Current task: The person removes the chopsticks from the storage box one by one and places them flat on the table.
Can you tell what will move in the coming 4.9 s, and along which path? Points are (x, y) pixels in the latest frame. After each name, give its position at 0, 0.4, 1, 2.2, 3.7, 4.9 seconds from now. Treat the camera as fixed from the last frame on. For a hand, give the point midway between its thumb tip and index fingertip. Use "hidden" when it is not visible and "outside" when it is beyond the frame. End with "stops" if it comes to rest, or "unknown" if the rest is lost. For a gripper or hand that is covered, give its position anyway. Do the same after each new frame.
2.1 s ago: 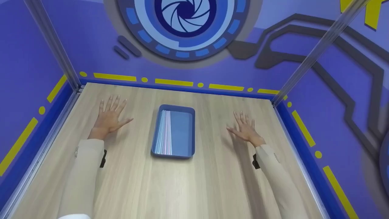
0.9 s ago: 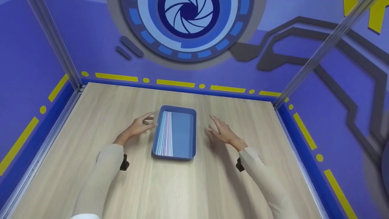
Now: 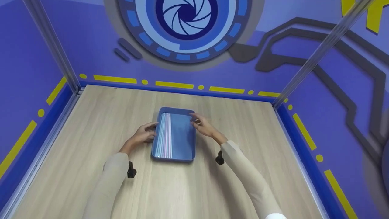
pale green chopstick: (171, 136) (171, 136) (172, 137) (176, 137) (192, 128) (200, 137)
right hand: (193, 121) (182, 125) (174, 134) (177, 133) (193, 124) (201, 133)

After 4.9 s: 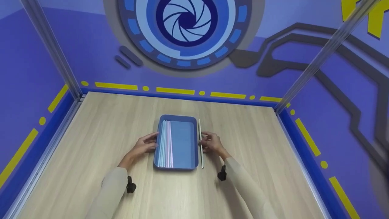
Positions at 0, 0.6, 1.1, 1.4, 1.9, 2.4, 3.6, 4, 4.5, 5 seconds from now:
right hand: (202, 140) (202, 141) (202, 141) (205, 139) (208, 134) (196, 130) (173, 140) (174, 140) (177, 141) (179, 140)

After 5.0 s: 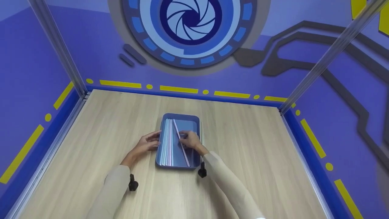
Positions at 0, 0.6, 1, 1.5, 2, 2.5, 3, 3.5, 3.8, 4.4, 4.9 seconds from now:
pink chopstick: (181, 143) (180, 141) (184, 141) (193, 140) (203, 141) (210, 144) stops
right hand: (181, 139) (180, 136) (184, 136) (194, 136) (204, 137) (212, 139) (210, 141) (209, 140) (209, 141) (209, 138) (201, 133)

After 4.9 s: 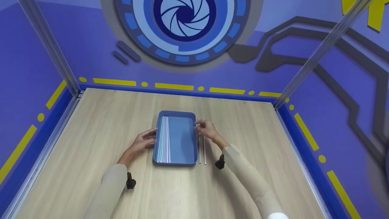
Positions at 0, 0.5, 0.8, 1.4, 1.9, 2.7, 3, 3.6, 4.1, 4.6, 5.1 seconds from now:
light blue chopstick: (169, 139) (169, 139) (169, 139) (169, 140) (175, 140) (177, 139) (179, 138) (182, 137) (190, 136) (201, 136) (209, 140)
right hand: (197, 129) (184, 128) (178, 132) (172, 134) (175, 136) (178, 134) (179, 133) (182, 132) (191, 129) (203, 130) (210, 134)

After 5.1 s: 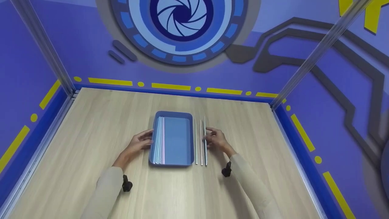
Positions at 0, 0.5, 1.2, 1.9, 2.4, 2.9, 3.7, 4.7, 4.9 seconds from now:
pink chopstick: (164, 141) (164, 141) (164, 141) (164, 141) (164, 141) (164, 141) (167, 140) (175, 141) (175, 138)
right hand: (207, 135) (207, 136) (208, 136) (206, 131) (188, 127) (172, 133) (169, 135) (173, 134) (175, 132)

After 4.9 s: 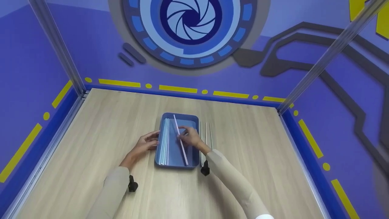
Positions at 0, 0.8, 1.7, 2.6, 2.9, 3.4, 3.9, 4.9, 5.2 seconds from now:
pink chopstick: (181, 140) (197, 133) (215, 140) (218, 145) stops
right hand: (180, 134) (198, 127) (216, 133) (218, 139) (219, 139) (217, 131) (192, 126) (173, 137) (173, 138)

